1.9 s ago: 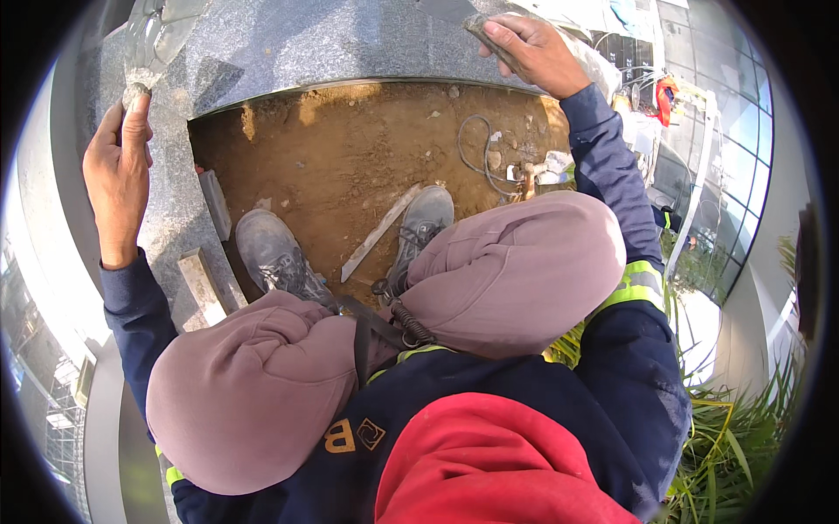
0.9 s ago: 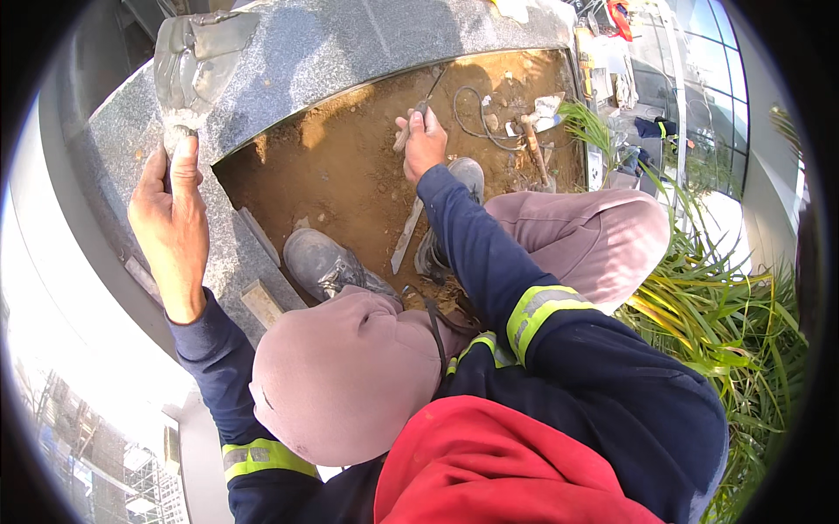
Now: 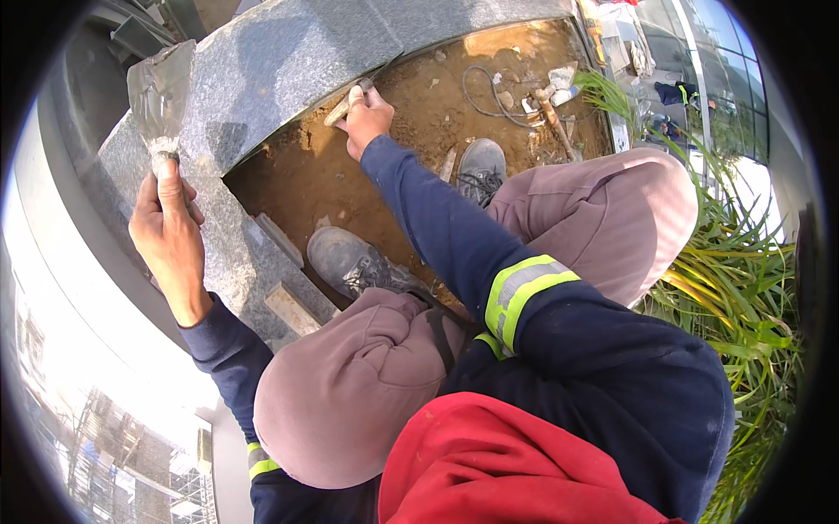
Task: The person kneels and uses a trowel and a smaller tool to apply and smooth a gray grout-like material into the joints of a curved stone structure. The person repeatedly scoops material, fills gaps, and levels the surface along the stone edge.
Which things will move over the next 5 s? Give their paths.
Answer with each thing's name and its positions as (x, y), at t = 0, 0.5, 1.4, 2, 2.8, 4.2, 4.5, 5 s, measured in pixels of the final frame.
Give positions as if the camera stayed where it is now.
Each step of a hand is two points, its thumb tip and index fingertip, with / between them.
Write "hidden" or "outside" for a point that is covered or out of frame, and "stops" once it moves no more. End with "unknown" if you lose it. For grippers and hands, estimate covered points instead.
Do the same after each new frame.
wide grout-covered trowel: (163, 135) (141, 145) (139, 146) (144, 143) (140, 141) (143, 145) (157, 135) (148, 133)
narrow putty knife with wooden handle: (362, 85) (378, 138) (392, 92) (425, 76) (334, 110) (333, 133) (329, 169) (394, 65)
left hand: (166, 157)/(188, 184) (156, 165)/(179, 188) (146, 169)/(174, 198) (150, 164)/(178, 188) (148, 164)/(174, 194) (154, 164)/(177, 194) (166, 163)/(187, 190) (159, 151)/(177, 145)
right hand: (352, 89)/(346, 85) (372, 141)/(374, 142) (378, 89)/(377, 96) (411, 73)/(411, 80) (336, 122)/(331, 126) (320, 139)/(327, 144) (323, 189)/(327, 173) outside

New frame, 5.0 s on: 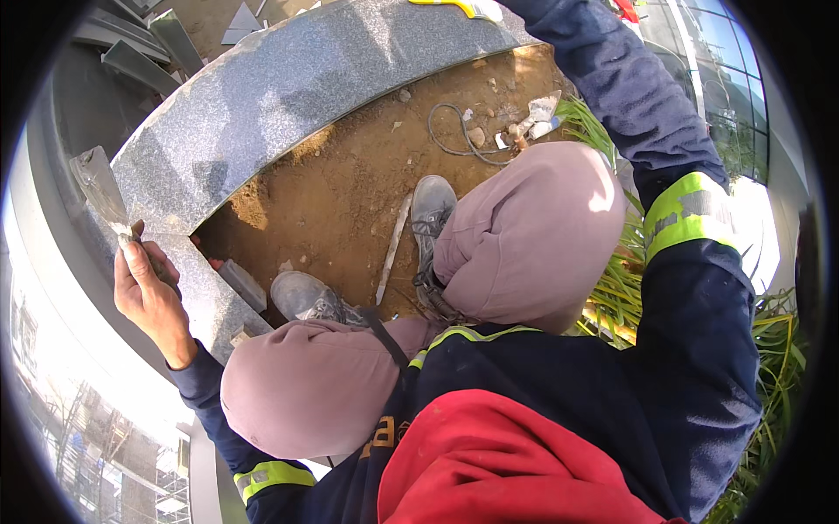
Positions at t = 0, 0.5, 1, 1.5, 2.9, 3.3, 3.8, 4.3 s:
wide grout-covered trowel: (118, 220) (295, 16) outside outside outside outside outside hidden
narrow putty knife with wooden handle: (337, 126) (425, 12) outside outside outside hidden hidden hidden
left hand: (128, 242)/(144, 223) (287, 16)/(289, 49) outside/(393, 28) outside outside/(277, 42) outside outside unknown
right hand: outside (425, 16)/(404, 20) outside outside outside outside unknown

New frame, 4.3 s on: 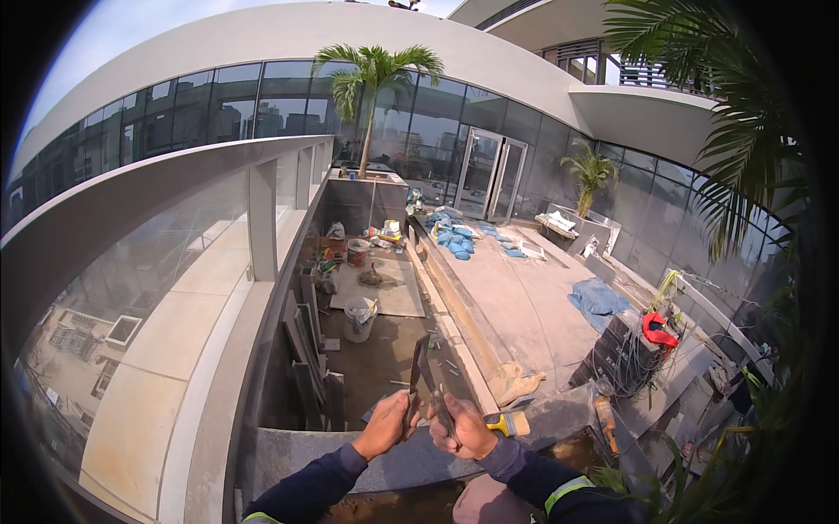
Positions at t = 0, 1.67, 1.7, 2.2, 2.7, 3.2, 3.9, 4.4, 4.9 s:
wide grout-covered trowel: (414, 383) (352, 385) (350, 387) (306, 456) (287, 473) (251, 491) (252, 505) (257, 506) (264, 505)
narrow putty knife with wooden handle: (437, 396) (452, 391) (446, 393) (362, 438) (324, 449) (349, 472) (335, 502) stops
left hand: (403, 390)/(421, 409) (354, 405)/(338, 397) (350, 406)/(334, 398) (310, 470)/(298, 466) (293, 486)/(279, 476) (262, 499)/(259, 497) (264, 515)/(263, 514) (269, 515)/(268, 513) (275, 513)/(273, 512)
right hand: (453, 395)/(434, 416) (465, 404)/(463, 389) (457, 406)/(456, 393) (373, 446)/(373, 432) (333, 459)/(335, 447) (354, 484)/(353, 470) (340, 511)/(341, 501) stops

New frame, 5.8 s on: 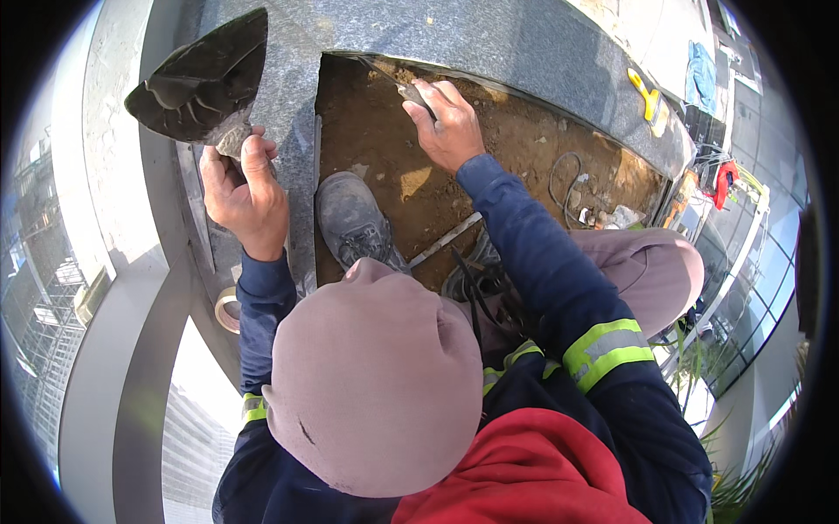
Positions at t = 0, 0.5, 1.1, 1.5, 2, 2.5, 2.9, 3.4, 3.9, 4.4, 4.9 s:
wide grout-covered trowel: (222, 118) (225, 116) (229, 114) (228, 116) (230, 115) (210, 114) (212, 117) (229, 107) (241, 100) (230, 99) (223, 103)
narrow putty knife with wooden handle: (401, 86) (411, 89) (425, 87) (437, 89) (444, 99) (399, 45) (364, 15) (432, 32) (488, 45) (469, 78) (359, 94)
left hand: (251, 139)/(246, 133) (254, 136)/(250, 129) (258, 136)/(252, 126) (258, 138)/(253, 128) (261, 135)/(256, 127) (238, 129)/(237, 122) (239, 133)/(236, 125) (254, 123)/(250, 115) (269, 116)/(267, 109) (257, 116)/(262, 110) (258, 116)/(259, 112)
right hand: (411, 105)/(418, 86) (423, 107)/(433, 91) (433, 104)/(443, 89) (446, 106)/(454, 90) (454, 110)/(462, 96) (425, 64)/(410, 38) (409, 10)/(360, 7) (466, 36)/(438, 26) (518, 53)/(499, 42) (501, 103)/(477, 68) (363, 116)/(371, 94)

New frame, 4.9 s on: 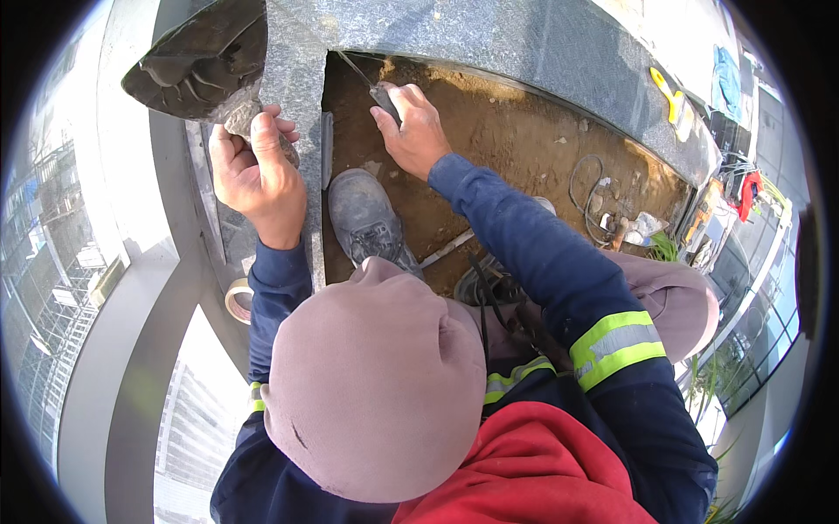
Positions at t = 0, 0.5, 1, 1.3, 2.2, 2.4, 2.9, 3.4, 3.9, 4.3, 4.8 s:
wide grout-covered trowel: (229, 100) (237, 101) (242, 106) (240, 112) (233, 111) (224, 118) (233, 115) (234, 107) (249, 94) (229, 109) (224, 100)
narrow putty knife with wooden handle: (374, 89) (410, 89) (465, 98) (494, 105) (396, 100) (376, 87) (413, 90) (399, 80) (492, 100) (511, 139) outside
left hand: (262, 112)/(265, 108) (269, 118)/(269, 113) (268, 127)/(266, 120) (267, 132)/(267, 124) (261, 130)/(262, 119) (255, 133)/(255, 125) (259, 132)/(264, 125) (265, 125)/(261, 117) (279, 116)/(276, 107) (262, 125)/(261, 116) (241, 122)/(256, 108)
right hand: (378, 111)/(386, 90) (406, 108)/(416, 93) (459, 112)/(468, 101) (487, 120)/(497, 111) (401, 121)/(402, 90) (378, 110)/(383, 80) (414, 107)/(422, 83) (407, 100)/(413, 76) (492, 118)/(499, 97) (508, 154)/(516, 134) (500, 19)/outside

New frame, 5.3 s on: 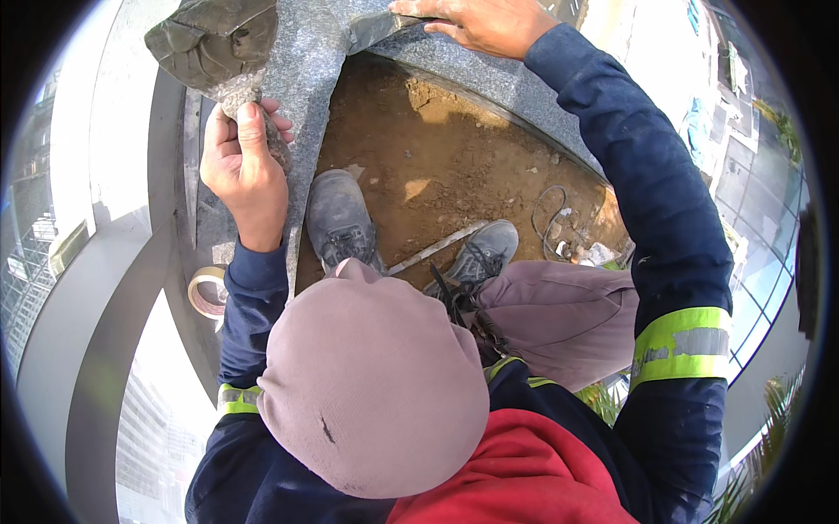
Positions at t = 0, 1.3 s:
wide grout-covered trowel: (233, 81) (345, 44)
narrow putty knife with wooden handle: (400, 20) (584, 108)
left hand: (245, 107)/(261, 98) (355, 73)/(355, 67)
right hand: (433, 29)/(407, 11) (601, 130)/(589, 101)

